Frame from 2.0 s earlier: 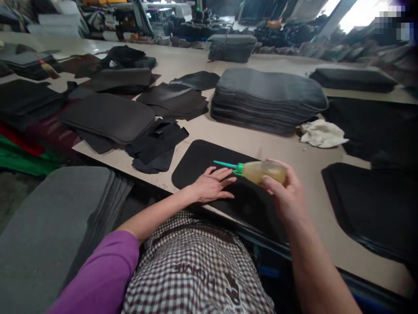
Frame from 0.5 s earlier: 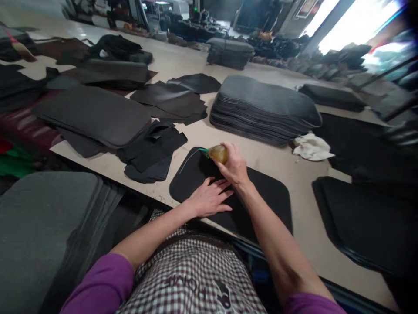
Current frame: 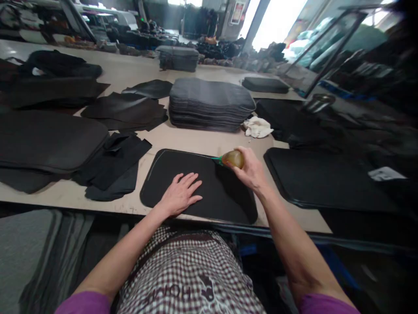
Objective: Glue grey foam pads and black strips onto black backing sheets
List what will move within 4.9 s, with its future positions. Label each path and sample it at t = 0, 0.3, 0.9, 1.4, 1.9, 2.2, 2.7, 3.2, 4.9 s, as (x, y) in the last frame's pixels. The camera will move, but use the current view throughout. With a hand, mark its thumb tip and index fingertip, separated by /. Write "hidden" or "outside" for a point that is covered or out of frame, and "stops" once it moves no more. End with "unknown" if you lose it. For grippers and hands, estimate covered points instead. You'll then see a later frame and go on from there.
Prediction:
glue squeeze bottle with green nozzle: (233, 160) (269, 171) (303, 220) (261, 222) (190, 201) (171, 192) (202, 209) (303, 210) hidden
left hand: (201, 197)/(202, 183) (201, 197)/(203, 184) (202, 197)/(204, 183) (197, 188)/(200, 178) (190, 173)/(197, 171) (190, 162)/(196, 170) (188, 163)/(193, 171) (202, 195)/(199, 183) (50, 222)/(35, 226)
right hand: (229, 163)/(233, 150) (264, 174)/(273, 163) (301, 225)/(304, 207) (261, 231)/(265, 212) (185, 207)/(190, 191) (165, 199)/(171, 183) (204, 213)/(200, 195) (312, 212)/(316, 208) unknown

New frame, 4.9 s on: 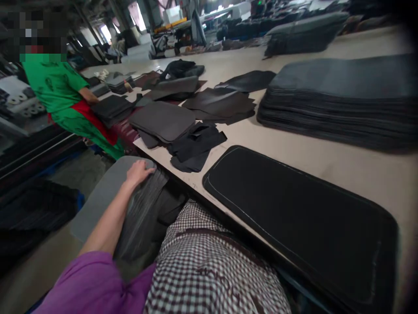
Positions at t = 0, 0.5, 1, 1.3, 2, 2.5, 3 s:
grey foam pad: (104, 196) (108, 200) (108, 152) (183, 130) (221, 161) (220, 161) (236, 161)
left hand: (153, 168)/(148, 167) (145, 174)/(144, 177) (105, 131)/(110, 135) (205, 158)/(207, 160) (184, 145)/(179, 137) (184, 144)/(180, 140) (187, 134)/(185, 132)

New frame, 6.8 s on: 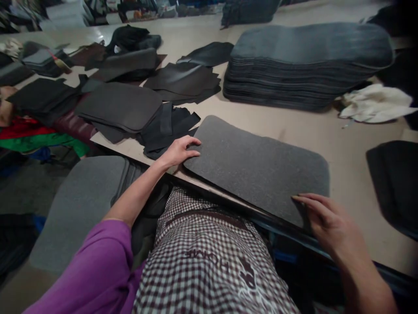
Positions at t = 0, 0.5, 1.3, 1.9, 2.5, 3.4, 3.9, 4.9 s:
left hand: (198, 154)/(201, 145) (197, 159)/(199, 151) (196, 156)/(204, 153) (219, 155)/(230, 142) (218, 147)/(226, 134) (238, 145)/(248, 132) (254, 136)/(261, 123) (255, 164)/(265, 154)
right hand: (307, 209)/(295, 200) (307, 208)/(294, 200) (296, 208)/(294, 199) (296, 206)/(293, 199) (227, 186)/(224, 169) (208, 189)/(208, 165) (209, 189)/(210, 166) (346, 228)/(335, 222)

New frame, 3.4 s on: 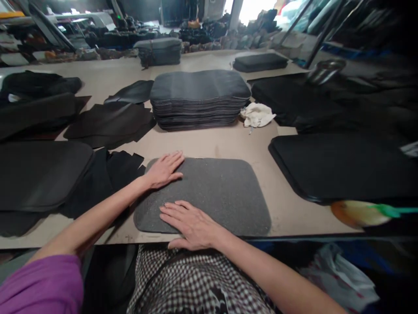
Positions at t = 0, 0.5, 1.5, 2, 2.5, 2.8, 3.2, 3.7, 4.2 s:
glue squeeze bottle with green nozzle: (357, 214) (357, 214) (357, 214) (291, 204) (223, 193) (177, 186) (161, 194) (158, 189) (170, 155)
left hand: (184, 178)/(189, 161) (194, 164)/(197, 150) (205, 190)/(210, 176) (205, 190)/(206, 177) (202, 211)/(203, 196) (196, 200)/(194, 182) (193, 199)/(188, 180) (197, 202)/(189, 182) (195, 203)/(189, 183)
right hand: (168, 249)/(160, 216) (169, 248)/(163, 215) (281, 236)/(273, 230) unknown

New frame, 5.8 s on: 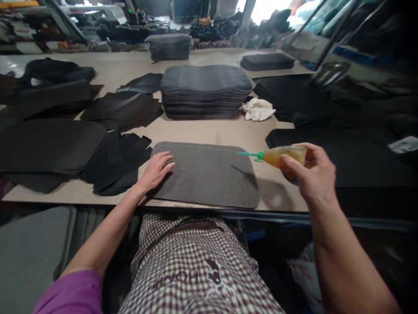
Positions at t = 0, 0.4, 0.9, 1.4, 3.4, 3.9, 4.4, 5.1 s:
glue squeeze bottle with green nozzle: (284, 157) (176, 184) (198, 184) (290, 200) hidden (316, 194) stops
black fabric strip: (112, 148) (112, 148) (112, 148) (112, 148) (112, 148) (98, 123) (241, 209) (241, 197)
left hand: (172, 165)/(174, 160) (150, 178)/(151, 174) (149, 181)/(150, 175) (149, 179)/(148, 173) (119, 163)/(120, 160) (96, 119)/(93, 115) (238, 249)/(237, 250) (231, 159)/(225, 165)
right hand: (280, 159)/(291, 146) (166, 190)/(171, 175) (188, 191)/(192, 176) (291, 205)/(293, 188) unknown

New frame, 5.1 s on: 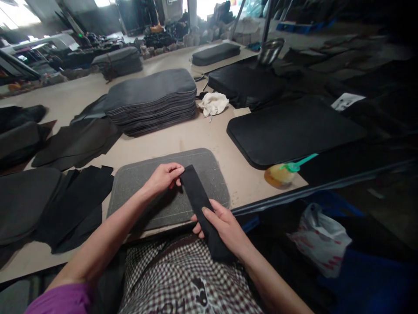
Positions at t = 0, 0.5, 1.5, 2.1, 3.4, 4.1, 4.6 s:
black fabric strip: (202, 208) (192, 185) (191, 183) (188, 182) (179, 189) stops
black fabric strip: hidden hidden hidden hidden (64, 211) (139, 243) (139, 235)
left hand: (186, 169)/(185, 175) (181, 152)/(180, 154) (185, 161)/(183, 159) (162, 165)/(164, 158) (64, 207)/(75, 206) (140, 231)/(146, 234) (114, 214)/(129, 210)
right hand: (202, 207)/(197, 209) (200, 202)/(199, 193) (195, 208)/(198, 206) (196, 212)/(197, 208) (133, 226)/(129, 218) (140, 208)/(137, 206) (126, 226)/(135, 224)

